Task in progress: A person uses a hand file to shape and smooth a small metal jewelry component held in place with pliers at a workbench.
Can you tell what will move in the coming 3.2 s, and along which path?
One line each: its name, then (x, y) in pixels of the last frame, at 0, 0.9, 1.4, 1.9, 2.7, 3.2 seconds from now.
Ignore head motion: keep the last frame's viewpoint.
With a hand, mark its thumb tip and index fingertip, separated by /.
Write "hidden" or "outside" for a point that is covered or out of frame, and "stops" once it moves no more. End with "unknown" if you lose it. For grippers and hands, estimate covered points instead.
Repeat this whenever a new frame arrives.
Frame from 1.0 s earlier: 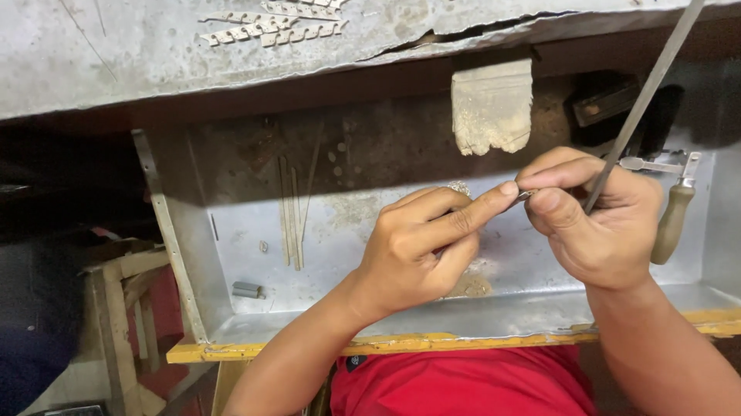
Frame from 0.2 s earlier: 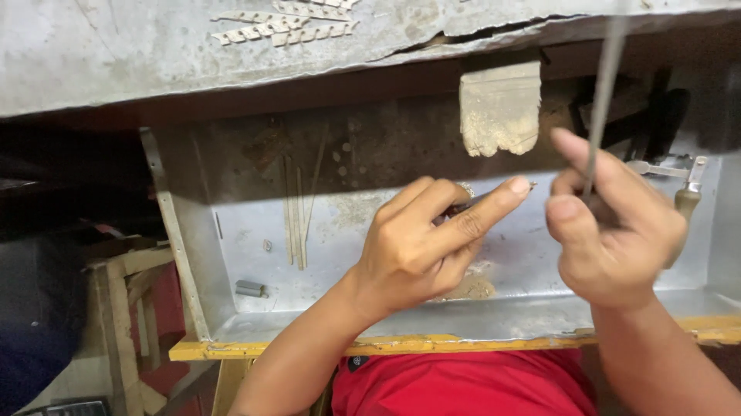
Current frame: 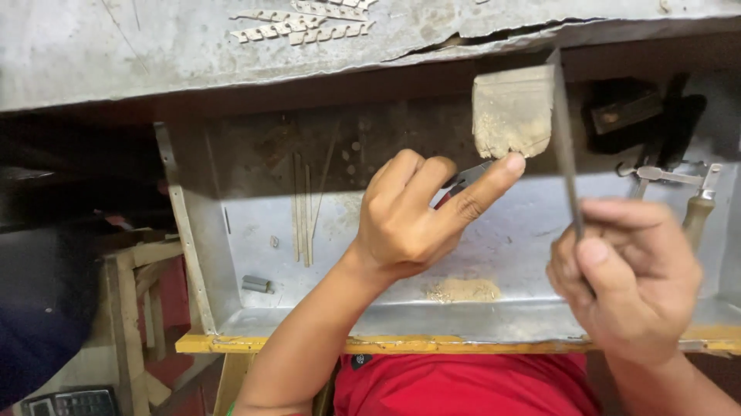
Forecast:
long metal hand file: (567, 156) (557, 202) (567, 90) (610, 0) (476, 196) (470, 196)
red-handled pliers: (459, 183) (459, 175) (455, 185) (425, 202) (274, 145) (307, 144)
small metal jewelry piece: hidden hidden (521, 165) (480, 176) (241, 92) (287, 89)
left hand: (481, 172)/(515, 165) (481, 159)/(516, 166) (477, 184)/(510, 171) (426, 194)/(456, 182) (295, 141)/(241, 110) (322, 143)/(280, 108)
right hand: (588, 245)/(592, 209) (588, 277)/(581, 244) (588, 179)/(581, 146) (560, 66)/(561, 108) (512, 203)/(487, 187) (502, 203)/(483, 188)

